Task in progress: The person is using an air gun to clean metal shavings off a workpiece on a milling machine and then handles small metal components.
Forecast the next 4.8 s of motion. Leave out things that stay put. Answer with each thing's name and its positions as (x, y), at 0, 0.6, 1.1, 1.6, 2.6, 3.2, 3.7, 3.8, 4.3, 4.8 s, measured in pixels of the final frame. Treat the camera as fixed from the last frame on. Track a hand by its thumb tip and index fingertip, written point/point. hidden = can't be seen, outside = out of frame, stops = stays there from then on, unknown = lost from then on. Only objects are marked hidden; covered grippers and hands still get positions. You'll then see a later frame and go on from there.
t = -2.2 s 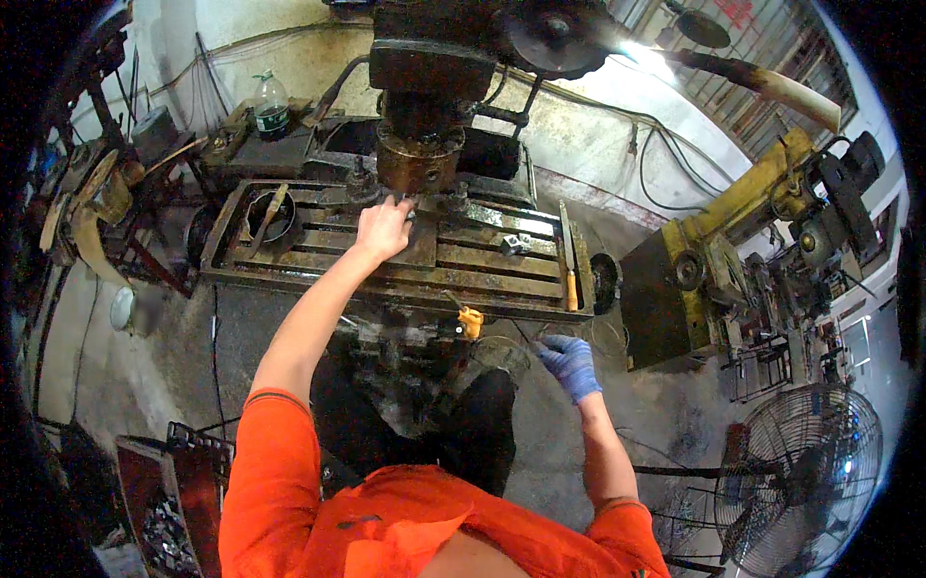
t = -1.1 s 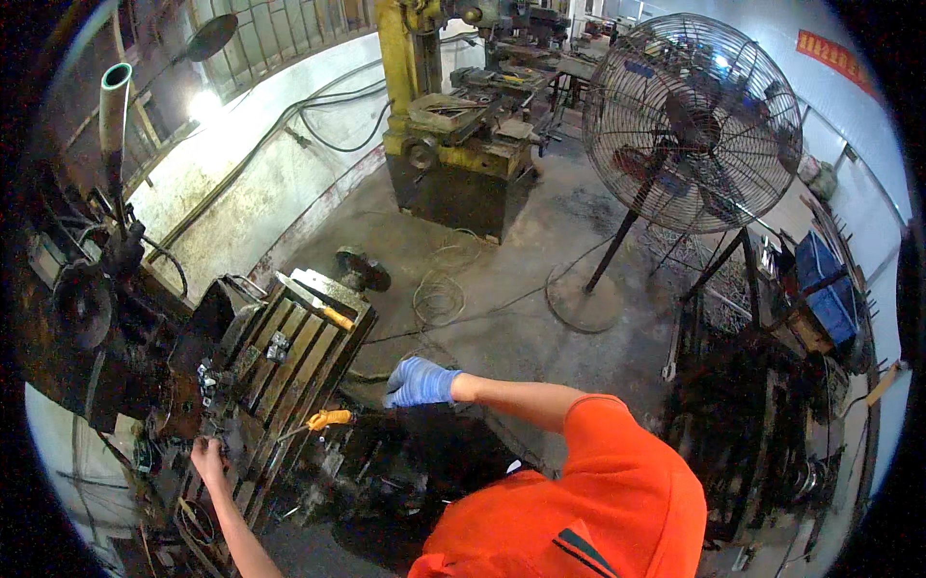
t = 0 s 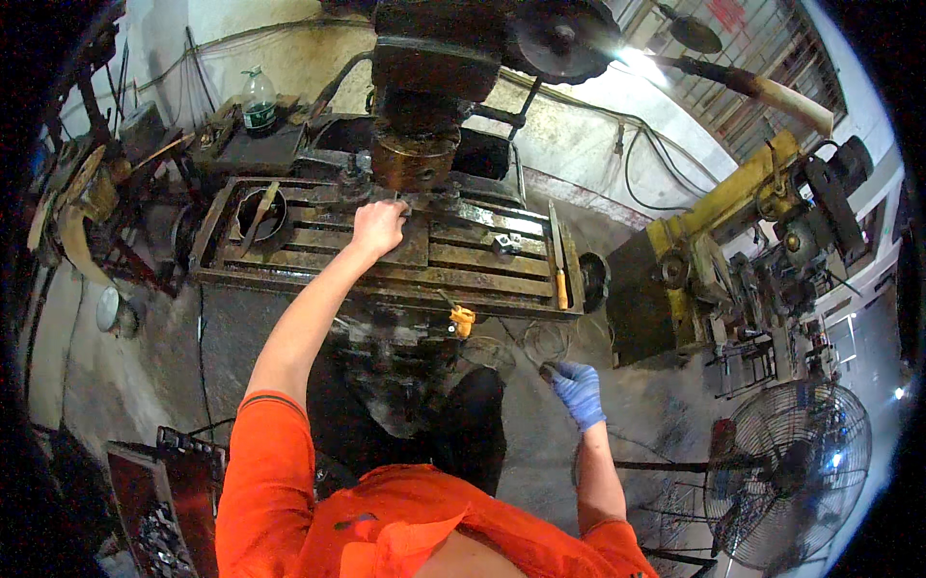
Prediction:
long machine feed lever: (767, 91) (767, 91) (722, 158) (689, 173) (678, 180) (669, 184) (655, 196) (666, 191) (647, 194) (675, 183)
small metal workpiece: (404, 211) (399, 207) (397, 203) (397, 204) (398, 203) (374, 211) hidden hidden hidden hidden
left hand: (401, 221)/(403, 211) (400, 212)/(385, 203) (400, 214)/(382, 207) (398, 211)/(382, 207) (399, 208)/(381, 209) (376, 220)/(370, 203) (431, 335)/(475, 292) (584, 499)/(643, 451) (661, 541)/(689, 509) (283, 383)/(297, 346)
right hand: (547, 373)/(547, 366) (642, 269)/(648, 252) (777, 209)/(761, 184) (731, 236)/(727, 219) (730, 253)/(707, 227) (720, 256)/(700, 234) (698, 263)/(680, 242) (701, 270)/(677, 247) (678, 279)/(670, 241) (689, 256)/(696, 243)

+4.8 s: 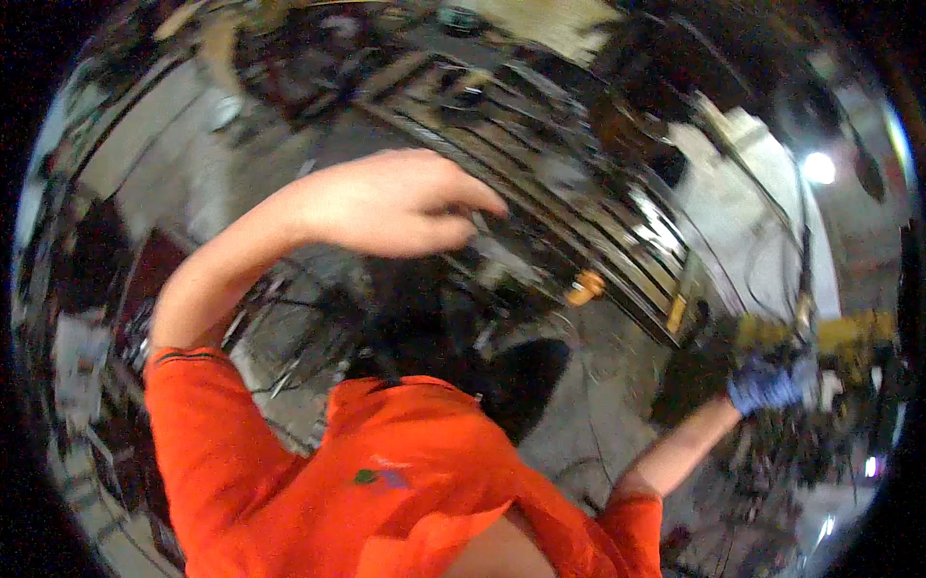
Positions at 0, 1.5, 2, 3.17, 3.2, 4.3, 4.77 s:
yellow air gun: (584, 288) (584, 288) (584, 288) (604, 239) (605, 232) (508, 307) (553, 326)
long machine feed lever: (805, 282) (890, 257) hidden hidden hidden hidden hidden
small metal workpiece: hidden hidden hidden hidden hidden (267, 148) (475, 194)
left hand: (453, 228)/(482, 205) (199, 269)/(194, 266) (200, 266)/(194, 263) (200, 267)/(192, 268) (200, 266)/(192, 267) (252, 153)/(254, 141) (474, 174)/(467, 183)

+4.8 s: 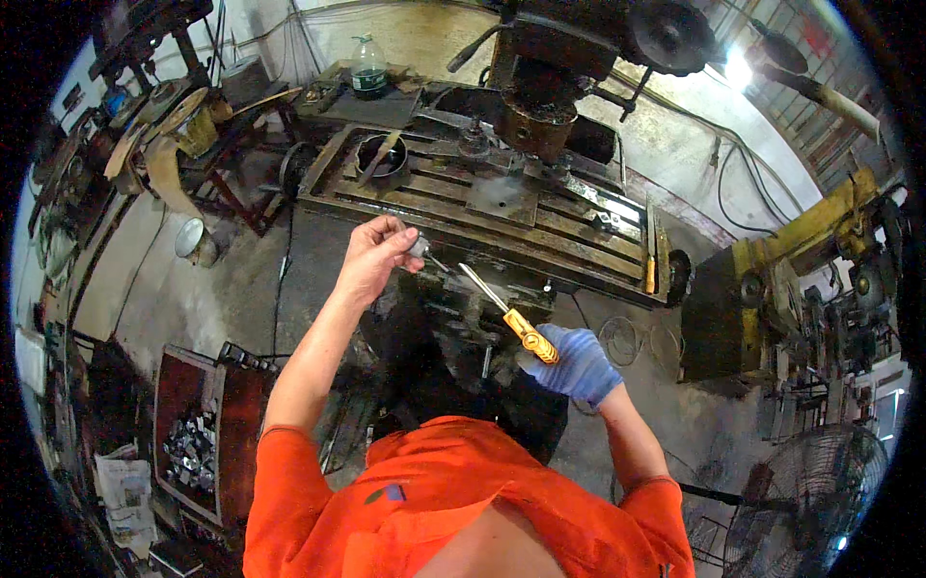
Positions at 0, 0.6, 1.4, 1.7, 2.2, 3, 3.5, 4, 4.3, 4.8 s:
yellow air gun: (527, 334) (537, 330) (594, 280) (559, 267) (554, 285) stops
long machine feed lever: (839, 104) (839, 104) (839, 104) (839, 104) (839, 104) (817, 124) (770, 163) (766, 166) (753, 172) (758, 170)
small metal workpiece: (417, 246) (446, 245) (478, 201) (499, 186) (508, 179) (505, 169) (509, 170) (508, 169) (497, 160) hidden
left hand: (410, 229)/(407, 238) (438, 250)/(435, 241) (478, 211)/(478, 198) (491, 194)/(494, 184) (503, 186)/(505, 177) (512, 177)/(504, 164) (511, 177)/(493, 172) (511, 174)/(495, 168) (496, 172)/(490, 156) (371, 179)/(367, 158)
right hand: (519, 359)/(540, 346) (530, 355)/(547, 338) (579, 295)/(583, 282) (552, 278)/(557, 271) (570, 305)/(579, 298) (879, 179)/(859, 143) (812, 229)/(798, 224) (811, 231)/(789, 215) (799, 240)/(780, 222) (799, 239)/(780, 221)

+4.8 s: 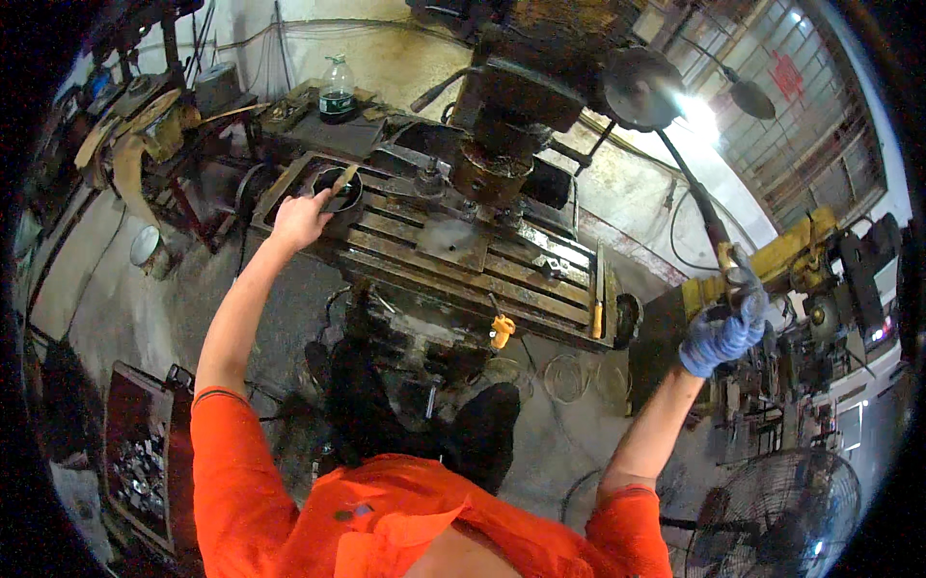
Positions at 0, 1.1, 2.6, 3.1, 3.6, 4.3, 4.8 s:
long machine feed lever: (715, 228) (710, 231) (683, 252) (704, 239) (723, 235) (793, 201) (793, 167)
wooden-handled oil brush: (337, 185) (436, 200) (345, 184) stops
left hand: (328, 212)/(327, 189) (431, 206)/(431, 201) (330, 207)/(331, 193) (199, 287)/(191, 273) (159, 413)/(147, 410) (139, 400)/(138, 399) (248, 286)/(247, 283)
right hand: (751, 293)/(732, 275) (743, 291)/(731, 279) (707, 314)/(692, 289) (721, 297)/(727, 288) (748, 274)/(750, 267) (811, 290)/(821, 265) (262, 445)/(257, 395)

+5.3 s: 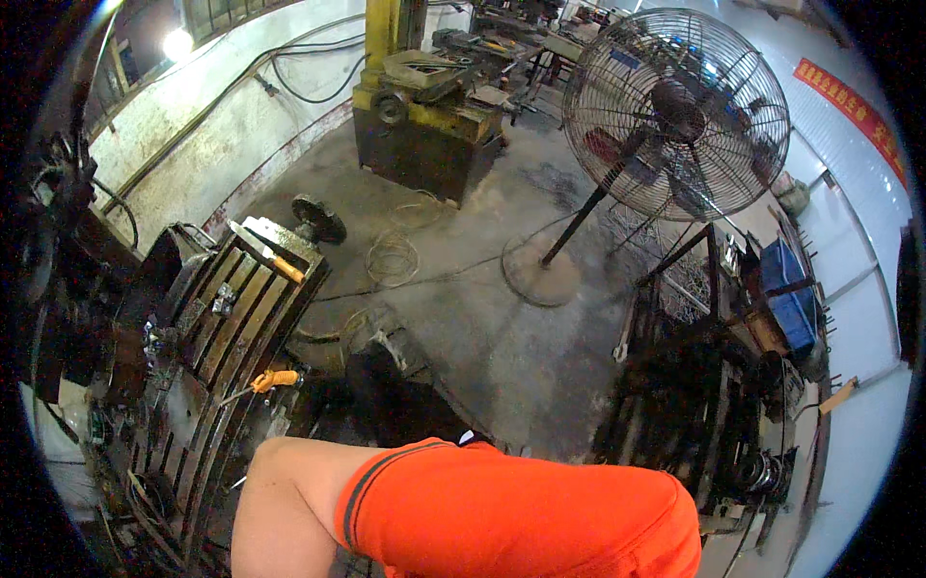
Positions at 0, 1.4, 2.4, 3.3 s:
yellow air gun: (273, 380) (286, 364) (207, 374) (267, 385)
small metal workpiece: hidden (184, 404) (177, 448) (196, 406)
left hand: (235, 567)/(233, 565) (190, 406)/(182, 404) (174, 448)/(175, 451) (195, 412)/(192, 411)
right hand: outside (294, 384)/(293, 375) (225, 386)/(234, 363) (286, 407)/(296, 376)

